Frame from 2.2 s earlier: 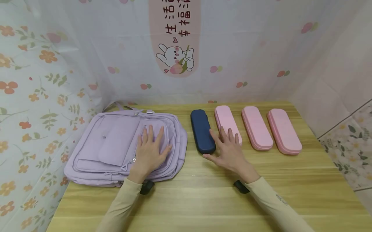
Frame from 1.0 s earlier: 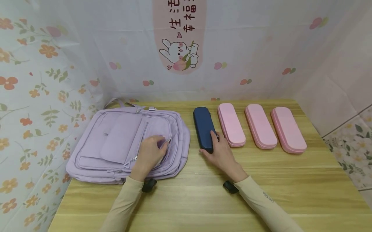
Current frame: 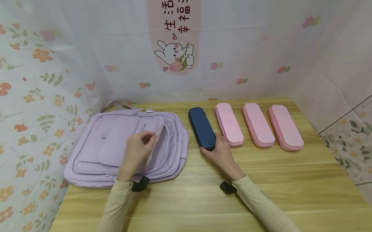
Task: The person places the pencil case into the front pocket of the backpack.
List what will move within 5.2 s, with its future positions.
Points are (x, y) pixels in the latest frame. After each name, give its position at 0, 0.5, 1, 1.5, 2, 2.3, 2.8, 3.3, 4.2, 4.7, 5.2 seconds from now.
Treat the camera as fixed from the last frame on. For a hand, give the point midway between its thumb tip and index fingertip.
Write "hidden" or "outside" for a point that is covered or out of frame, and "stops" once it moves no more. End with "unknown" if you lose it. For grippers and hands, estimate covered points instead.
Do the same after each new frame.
navy blue pencil case: (202, 128) (202, 127) (194, 127) (180, 136) (163, 147) (158, 147) (156, 146) (145, 147) (143, 149) (140, 148) (144, 148)
lavender backpack's front pocket flap: (152, 137) (145, 138) (136, 137) (130, 137) (128, 137) (128, 137) (130, 136) stops
left hand: (157, 136) (146, 132) (129, 129) (117, 128) (114, 128) (115, 127) (117, 126) (119, 126) stops
right hand: (210, 141) (210, 140) (204, 140) (195, 147) (184, 149) (180, 146) (179, 143) (166, 146) (153, 148) (150, 147) (169, 135)

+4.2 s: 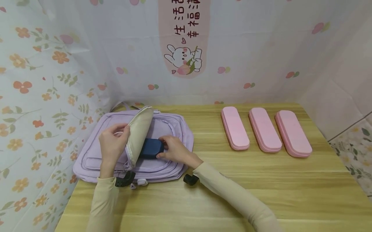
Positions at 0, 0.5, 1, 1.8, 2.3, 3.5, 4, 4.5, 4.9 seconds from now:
pink pencil case: (235, 128) (235, 128) (235, 128) (235, 128) (235, 126) (232, 123) (204, 126) (185, 130) (177, 133)
right hand: (159, 148) (156, 147) (175, 136) (213, 126) (233, 126) (242, 135) (219, 136) (201, 139) (195, 138)

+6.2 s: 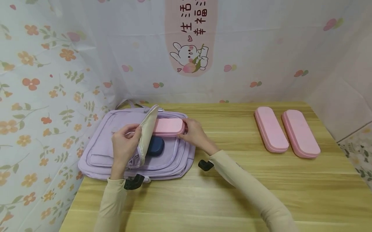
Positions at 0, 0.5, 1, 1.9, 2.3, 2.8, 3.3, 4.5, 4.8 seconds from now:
right hand: (181, 128) (174, 128) (171, 130) (183, 125) (197, 125) (221, 127) (247, 126) (279, 144) (279, 146)

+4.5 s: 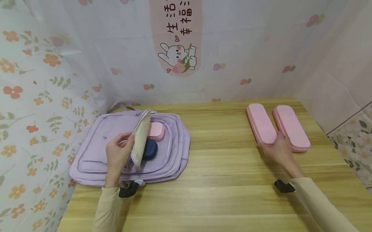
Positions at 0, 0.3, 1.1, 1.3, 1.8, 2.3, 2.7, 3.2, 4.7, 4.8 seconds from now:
pink pencil case: (262, 124) (262, 124) (257, 121) (252, 120) (238, 122) (222, 125) (208, 130) (195, 136) (173, 146) (173, 145)
right hand: (270, 140) (270, 142) (264, 138) (261, 136) (249, 137) (235, 140) (222, 144) (212, 150) (197, 153) (197, 152)

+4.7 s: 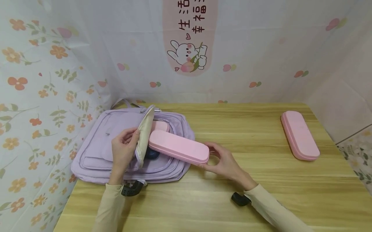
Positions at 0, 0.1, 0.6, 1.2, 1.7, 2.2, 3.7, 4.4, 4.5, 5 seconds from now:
pink pencil case: (179, 147) (178, 147) (177, 146) (168, 145) (161, 144) (159, 143) (156, 140) (161, 141) stops
right hand: (203, 155) (203, 155) (201, 152) (192, 148) (182, 147) (176, 145) (165, 142) (203, 133) (209, 132) (231, 134)

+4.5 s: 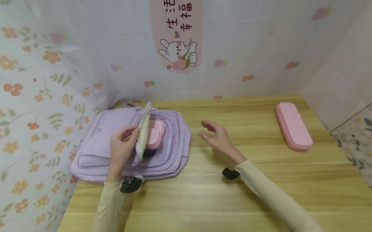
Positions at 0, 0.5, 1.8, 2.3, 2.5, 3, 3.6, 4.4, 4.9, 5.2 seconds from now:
pink pencil case: (294, 126) (294, 126) (294, 126) (292, 124) (293, 124) (292, 124) (278, 120) (251, 118) (231, 120) (211, 124)
right hand: (202, 128) (224, 129) (290, 124) (300, 137) (300, 140) (306, 138) (293, 135) (268, 131) (250, 132) (232, 133)

